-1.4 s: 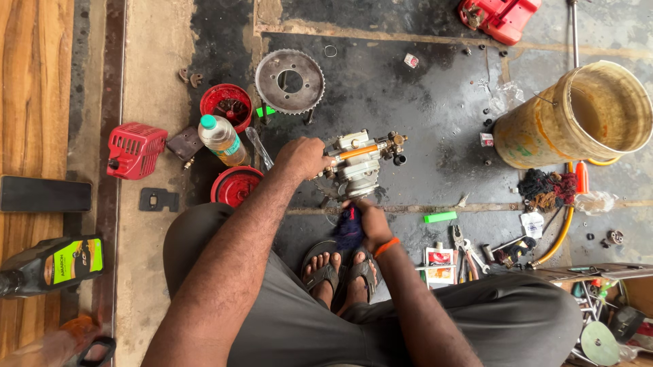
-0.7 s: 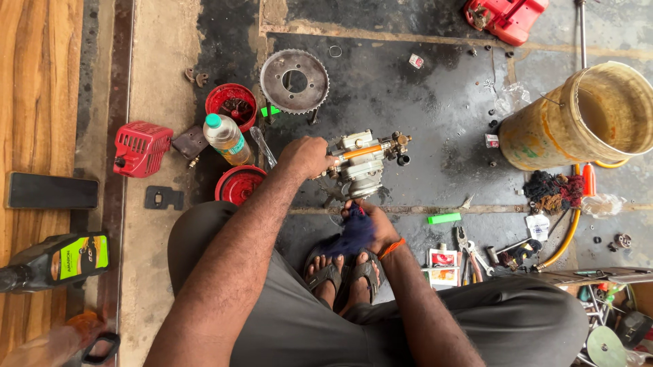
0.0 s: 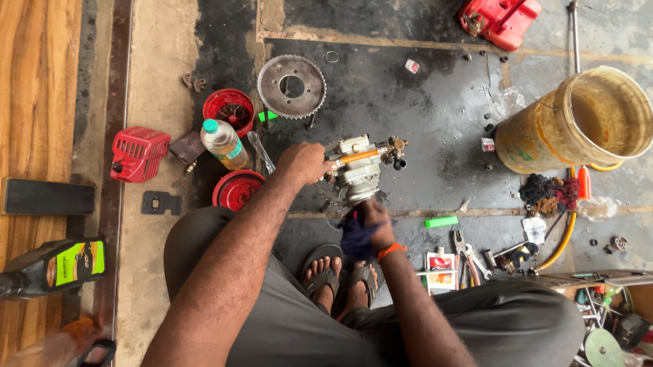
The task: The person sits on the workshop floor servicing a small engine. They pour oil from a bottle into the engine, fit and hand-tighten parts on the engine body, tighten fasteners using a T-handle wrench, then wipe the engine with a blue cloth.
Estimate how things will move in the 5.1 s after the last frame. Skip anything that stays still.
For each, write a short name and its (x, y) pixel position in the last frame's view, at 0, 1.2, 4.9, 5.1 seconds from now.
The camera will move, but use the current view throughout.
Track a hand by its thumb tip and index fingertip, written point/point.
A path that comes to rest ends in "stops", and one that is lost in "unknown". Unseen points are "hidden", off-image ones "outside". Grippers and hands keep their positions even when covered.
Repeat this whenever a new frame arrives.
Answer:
metal pump assembly with orange tube: (357, 166) (181, 234) stops
dark blue cloth: (357, 234) (522, 253) hidden hidden
left hand: (336, 166)/(318, 161) (212, 261)/(267, 255) (168, 235)/(188, 231) (194, 227)/(233, 219)
right hand: (348, 205)/(349, 199) (606, 216)/(577, 204) (515, 182)/(493, 180) (507, 182)/(487, 180)

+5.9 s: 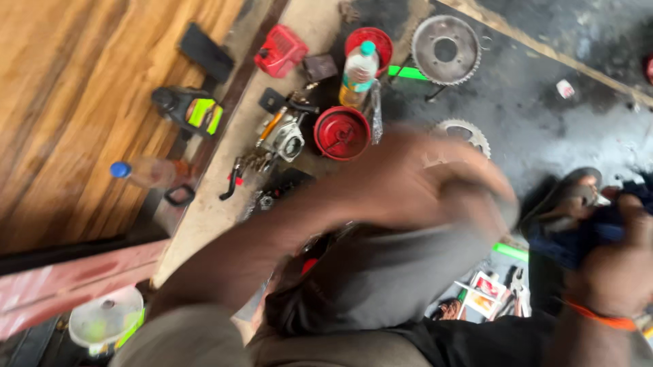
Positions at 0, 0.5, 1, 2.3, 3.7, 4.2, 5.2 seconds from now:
dark blue cloth: (592, 232) (599, 263) (542, 209) hidden (560, 206) (593, 190) (501, 181)
small silver and black engine: (286, 199) (297, 217) (309, 223) (285, 199) (591, 139) (530, 158) (511, 163)
silver slotted sprocket stand: (461, 139) (461, 139) (461, 139) (483, 167) (491, 194) hidden hidden
left hand: (452, 193)/(466, 180) (278, 204)/(269, 232) (294, 204)/(294, 224) (256, 182)/(264, 189) (522, 88)/(514, 106) (499, 148)/(470, 155) (479, 163)/(450, 166)
right hand: (623, 212)/(606, 199) (618, 212)/(595, 202) (559, 178)/(551, 174) (470, 195)/(475, 187) (569, 185)/(572, 179) (606, 188)/(637, 185) (496, 199)/(506, 188)

